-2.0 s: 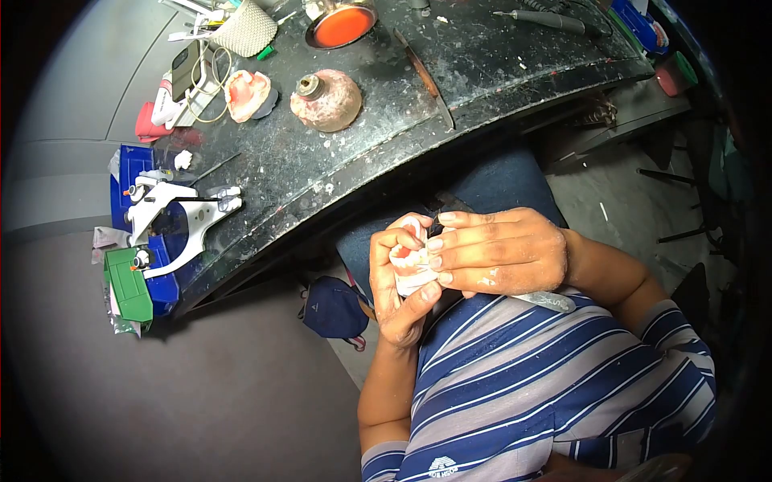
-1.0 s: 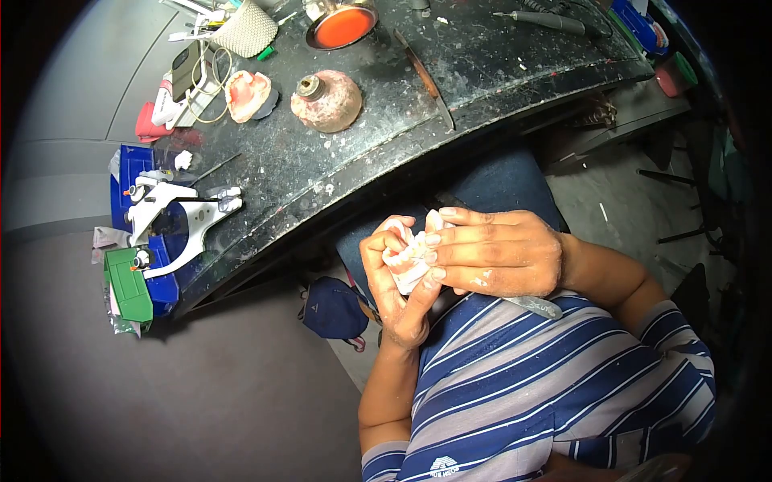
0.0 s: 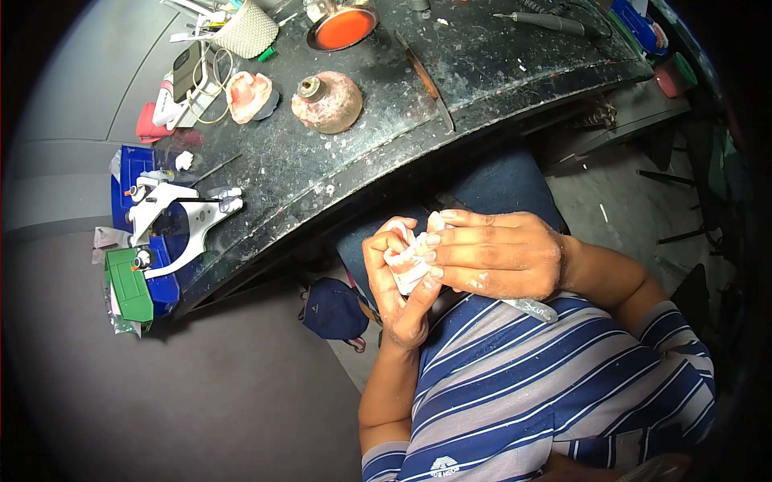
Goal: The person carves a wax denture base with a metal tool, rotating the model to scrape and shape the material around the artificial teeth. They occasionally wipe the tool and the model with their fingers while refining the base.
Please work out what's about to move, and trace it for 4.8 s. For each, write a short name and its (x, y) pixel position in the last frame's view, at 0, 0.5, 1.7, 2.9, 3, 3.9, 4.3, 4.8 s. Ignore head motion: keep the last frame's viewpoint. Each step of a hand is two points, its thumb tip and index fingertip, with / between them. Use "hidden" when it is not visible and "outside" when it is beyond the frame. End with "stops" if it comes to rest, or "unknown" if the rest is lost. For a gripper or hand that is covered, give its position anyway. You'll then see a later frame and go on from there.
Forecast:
pink wax lower denture on white plaster model: (411, 260) (417, 256) (417, 252) (421, 259) (421, 260) (434, 312) stops
metal scalpel carving tool: (511, 302) (504, 259) (513, 237) (506, 251) (503, 253) (530, 279) stops
left hand: (436, 282)/(404, 242) (440, 268)/(403, 238) (446, 256)/(402, 234) (436, 277)/(413, 231) (437, 277)/(412, 231) (394, 297)/(455, 272) (391, 302)/(453, 283) (391, 299)/(452, 282)
right hand: (461, 280)/(453, 269) (466, 252)/(456, 235) (466, 239)/(451, 212) (460, 262)/(451, 242) (459, 262)/(451, 243) (472, 304)/(467, 289) (474, 311)/(469, 293) (475, 311)/(468, 292)

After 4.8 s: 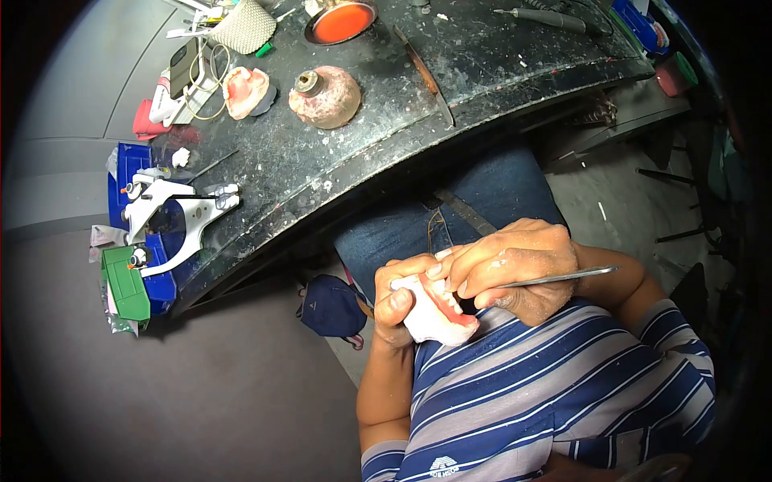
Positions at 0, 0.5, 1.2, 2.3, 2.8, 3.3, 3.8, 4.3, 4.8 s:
pink wax lower denture on white plaster model: (434, 312) (434, 312) (435, 312) (416, 260) (421, 255) (420, 258) (420, 267) (434, 307) (428, 313)
metal scalpel carving tool: (536, 281) (531, 281) (532, 278) (553, 195) (506, 209) (508, 216) (512, 249) (516, 268) (508, 286)
left hand: (390, 296)/(452, 279) (391, 296)/(451, 277) (392, 297)/(451, 280) (450, 279)/(399, 238) (458, 255)/(387, 223) (461, 261)/(372, 216) (470, 266)/(346, 228) (448, 348)/(364, 215) (415, 354)/(384, 202)
right hand: (476, 310)/(469, 290) (473, 304)/(467, 288) (474, 303)/(472, 291) (504, 222)/(497, 208) (468, 210)/(456, 200) (472, 217)/(459, 207) (466, 250)/(451, 226) (471, 286)/(462, 267) (459, 300)/(452, 283)

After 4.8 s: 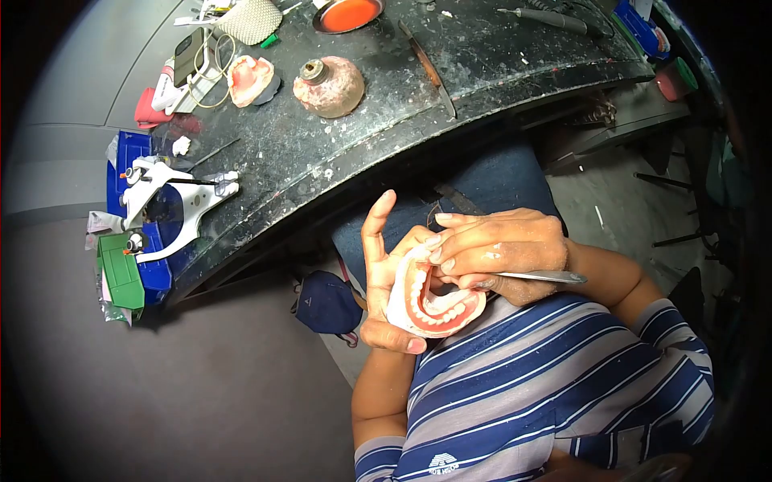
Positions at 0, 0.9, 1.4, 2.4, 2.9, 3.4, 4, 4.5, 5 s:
pink wax lower denture on white plaster model: (428, 301) (426, 273) (419, 252) (419, 259) (414, 260) (406, 259) (405, 262) (417, 272) (414, 274)
metal scalpel carving tool: (509, 274) (511, 243) (506, 269) (518, 257) (519, 264) (511, 283) (506, 306) (526, 255) (520, 280)
left hand: (414, 343)/(385, 190) (469, 294)/(369, 213) (484, 270)/(377, 234) (467, 313)/(397, 226) (428, 319)/(381, 232) (456, 315)/(371, 243) (471, 319)/(380, 245) (363, 291)/(394, 215) (371, 286)/(387, 213)
right hand: (460, 287)/(453, 269) (471, 256)/(463, 240) (466, 266)/(462, 248) (471, 260)/(464, 234) (471, 268)/(464, 242) (464, 281)/(453, 257) (452, 297)/(443, 271) (479, 278)/(464, 252) (467, 299)/(461, 276)

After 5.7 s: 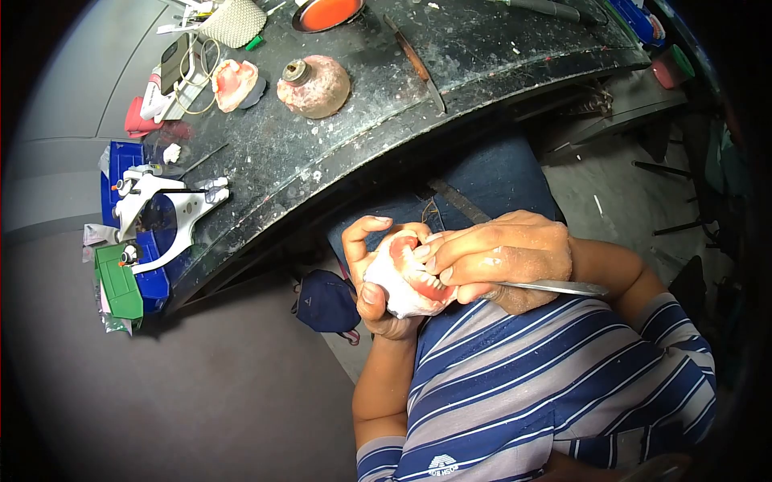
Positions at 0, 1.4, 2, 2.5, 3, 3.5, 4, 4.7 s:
pink wax lower denture on white plaster model: (407, 277) (415, 277) (415, 277) (417, 277) (422, 256) (411, 264) (410, 262) (406, 243)
metal scalpel carving tool: (516, 284) (516, 219) (511, 213) (503, 205) (517, 205) (515, 268) (515, 274) (533, 185)
left hand: (361, 291)/(382, 216) (367, 272)/(404, 210) (367, 271)/(405, 210) (363, 273)/(404, 209) (423, 289)/(403, 221) (442, 302)/(387, 232) (442, 299)/(385, 234) (445, 285)/(374, 225)
right hand: (459, 305)/(452, 281) (466, 262)/(462, 250) (464, 250)/(453, 250) (467, 239)/(461, 243) (484, 236)/(465, 212) (459, 274)/(454, 253) (454, 269)/(450, 250) (504, 191)/(481, 178)

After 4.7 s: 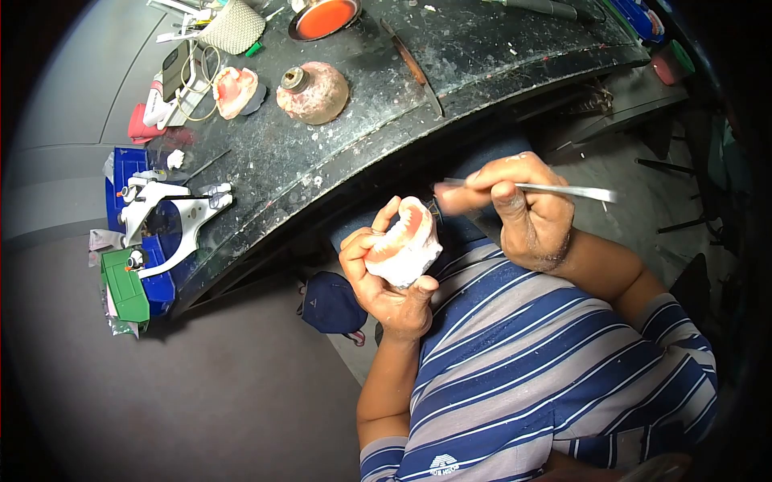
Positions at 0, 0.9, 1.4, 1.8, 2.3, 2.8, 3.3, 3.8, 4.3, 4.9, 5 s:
pink wax lower denture on white plaster model: (404, 247) (393, 260) (392, 260) (395, 261) (401, 261) (408, 268) (408, 270) (409, 270) (407, 265) (410, 257) (410, 253)
metal scalpel carving tool: (528, 188) (493, 306) (489, 309) (494, 307) (502, 256) (500, 222) (498, 226) (497, 221) (508, 200) (508, 233) (510, 224)
left hand: (443, 288)/(374, 229) (449, 310)/(362, 249) (455, 307)/(366, 255) (451, 304)/(366, 251) (443, 299)/(362, 247) (426, 317)/(385, 238) (426, 316)/(387, 238) (422, 311)/(386, 240) (390, 304)/(386, 234) (389, 299)/(381, 225) (405, 296)/(376, 225)
right hand: (499, 195)/(478, 182) (440, 300)/(428, 274) (436, 301)/(426, 268) (440, 298)/(432, 268) (455, 267)/(447, 248) (455, 244)/(443, 237) (455, 249)/(443, 241) (454, 246)/(443, 238) (472, 226)/(460, 223) (474, 253)/(441, 212) (479, 245)/(448, 205)

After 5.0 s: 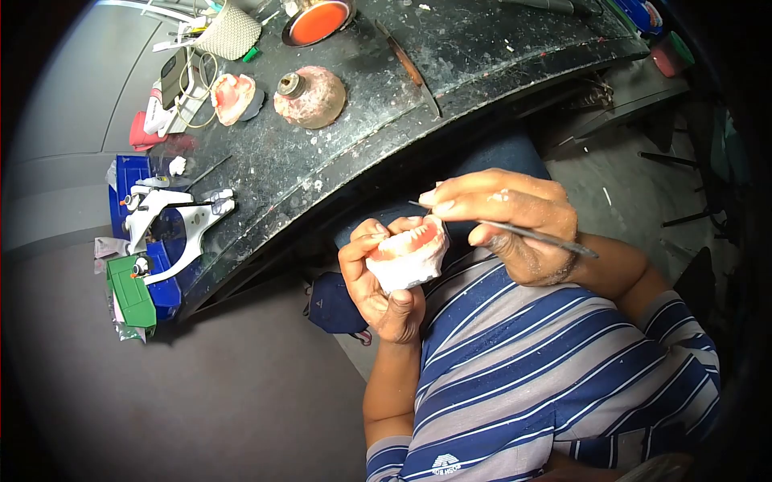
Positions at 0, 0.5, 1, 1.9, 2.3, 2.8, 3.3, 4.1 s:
pink wax lower denture on white plaster model: (409, 255) (403, 259) (397, 259) (407, 251) (404, 262) (406, 273) (406, 280) (407, 281)
metal scalpel carving tool: (507, 227) (520, 202) (485, 225) (451, 237) (492, 218) (507, 261) (511, 274) (511, 276)
left hand: (404, 299)/(376, 228) (353, 271)/(387, 227) (330, 245)/(404, 224) (357, 237)/(405, 205) (364, 252)/(387, 220) (379, 269)/(392, 228) (387, 280)/(397, 233) (392, 283)/(395, 234)
right hand: (476, 248)/(445, 208) (475, 226)/(455, 203) (443, 237)/(437, 219) (431, 296)/(411, 223) (469, 213)/(438, 185) (453, 282)/(440, 258) (453, 295)/(441, 270) (452, 293)/(439, 275)

